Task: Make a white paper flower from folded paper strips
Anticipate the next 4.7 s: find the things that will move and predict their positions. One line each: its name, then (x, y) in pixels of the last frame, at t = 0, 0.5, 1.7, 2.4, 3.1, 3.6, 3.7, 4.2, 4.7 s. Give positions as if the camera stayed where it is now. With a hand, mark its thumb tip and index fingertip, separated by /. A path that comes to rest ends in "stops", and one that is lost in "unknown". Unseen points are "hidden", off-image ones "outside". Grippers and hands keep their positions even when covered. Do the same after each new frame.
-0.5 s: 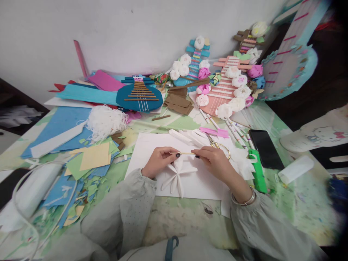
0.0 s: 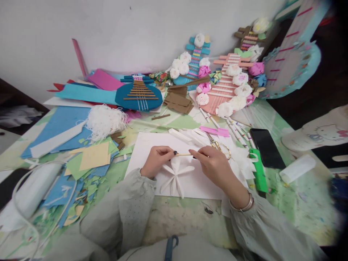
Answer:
right hand: (202, 155)/(190, 152) (201, 153)/(193, 153) (197, 154)/(195, 154) (198, 153)/(197, 154) (197, 155)/(195, 155) (197, 156)/(195, 156) (197, 156)/(195, 157) stops

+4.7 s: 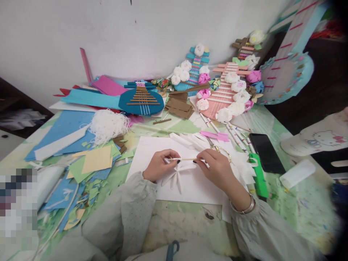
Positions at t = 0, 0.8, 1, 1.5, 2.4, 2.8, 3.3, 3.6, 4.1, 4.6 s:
white paper flower: (177, 172) (177, 171) (177, 171) (177, 170) (177, 170) (178, 169) (179, 169) (179, 168) (184, 168) (182, 173)
thin wooden stick: (190, 159) (189, 159) (190, 159) (190, 160) (189, 162) (189, 161) (190, 161) (190, 161) (194, 163) (197, 165)
left hand: (178, 160)/(179, 159) (179, 162)/(180, 159) (179, 160)/(180, 159) (179, 162)/(180, 159) (179, 162)/(183, 161) (180, 162)/(184, 161) (181, 161)/(183, 160) (179, 161)/(183, 159) (184, 168)/(186, 150) (186, 166)/(189, 167)
right hand: (197, 159)/(198, 159) (197, 158)/(196, 159) (197, 158)/(196, 159) (196, 159)/(196, 162) (196, 161)/(198, 164) (195, 159)/(197, 162) (196, 158)/(198, 160) (195, 160)/(198, 160) (188, 164)/(201, 158) (188, 166)/(203, 163)

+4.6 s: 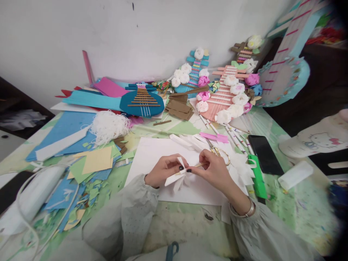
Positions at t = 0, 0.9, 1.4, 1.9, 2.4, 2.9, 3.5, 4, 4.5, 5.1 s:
white paper flower: (182, 174) (182, 172) (184, 162) (183, 163) (181, 164) (183, 163) (182, 164) (182, 167) (181, 165) (180, 171)
thin wooden stick: (196, 166) (198, 164) (200, 159) (197, 162) (196, 162) (197, 163) (197, 163) (197, 164) (195, 162) (195, 165)
left hand: (186, 166)/(188, 168) (185, 164)/(185, 166) (181, 173)/(180, 154) (183, 162)/(182, 160) (183, 164)/(181, 163) (183, 164)/(179, 156) (186, 165)/(182, 163) (187, 167)/(179, 168) (185, 165)/(180, 163) (183, 164)/(183, 166)
right hand: (187, 167)/(203, 164) (187, 168)/(204, 165) (192, 157)/(204, 166) (186, 161)/(195, 168) (186, 161)/(195, 167) (186, 161)/(191, 167) (187, 161)/(193, 168) (187, 161)/(192, 168) (188, 161)/(193, 168) (186, 166)/(194, 171)

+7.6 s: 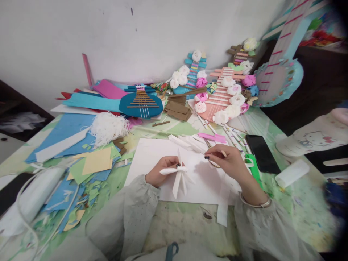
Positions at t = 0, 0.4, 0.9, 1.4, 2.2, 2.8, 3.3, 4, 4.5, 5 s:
white paper flower: (179, 173) (184, 181) (184, 183) (184, 183) (184, 180) (184, 179) (183, 185) stops
thin wooden stick: (219, 149) (199, 163) (197, 162) (196, 161) (189, 162) (189, 162) (191, 164) (191, 166) stops
left hand: (182, 165)/(183, 168) (188, 174)/(188, 177) (189, 176)/(189, 180) (189, 176)/(191, 178) (184, 169)/(183, 168) (185, 168)/(182, 167) (185, 172)/(182, 170) (185, 171)/(189, 168) (186, 164)/(186, 171) (183, 167)/(186, 168)
right hand: (207, 156)/(206, 157) (189, 170)/(189, 169) (189, 171)/(188, 167) (189, 169)/(191, 169) (186, 174)/(186, 164) (186, 173)/(189, 170) (195, 166)/(187, 163) (197, 169)/(184, 162) (196, 168)/(182, 164) (192, 168)/(188, 167)

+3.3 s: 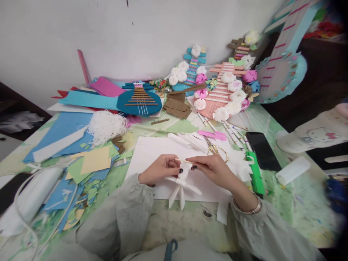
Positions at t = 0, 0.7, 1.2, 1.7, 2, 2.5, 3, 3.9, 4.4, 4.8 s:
left hand: (185, 171)/(182, 169) (184, 170)/(188, 167) (185, 163)/(185, 170) (183, 165)/(186, 166) (181, 167)/(186, 170) (184, 170)/(188, 172) (183, 170)/(188, 169) (185, 167)/(189, 167) (188, 172)/(189, 165) (188, 172)/(189, 166)
right hand: (195, 164)/(186, 161) (197, 167)/(183, 160) (196, 167)/(182, 162) (192, 166)/(188, 166) (191, 168)/(192, 171) (191, 170)/(197, 174) (190, 168)/(197, 171) (191, 166)/(197, 170) stops

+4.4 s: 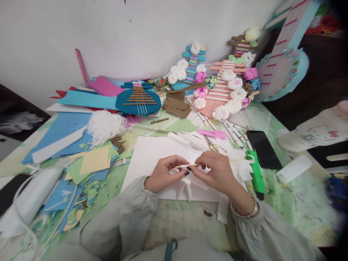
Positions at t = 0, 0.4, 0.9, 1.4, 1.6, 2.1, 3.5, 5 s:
thin wooden stick: (192, 165) (192, 165) (192, 166) (190, 170) (190, 172) (203, 190) (204, 193) (212, 194)
left hand: (188, 172)/(189, 165) (188, 171)/(189, 166) (186, 171)/(189, 166) (186, 175)/(188, 170) (186, 175)/(187, 170) (184, 172)/(185, 167) (186, 174)/(188, 173) (187, 176)/(193, 179)
right hand: (191, 166)/(197, 168) (191, 166)/(197, 167) (191, 167)/(195, 168) (190, 172)/(196, 172) (190, 173)/(195, 171) (190, 173)/(191, 170) (193, 175)/(189, 175) (194, 177)/(193, 182)

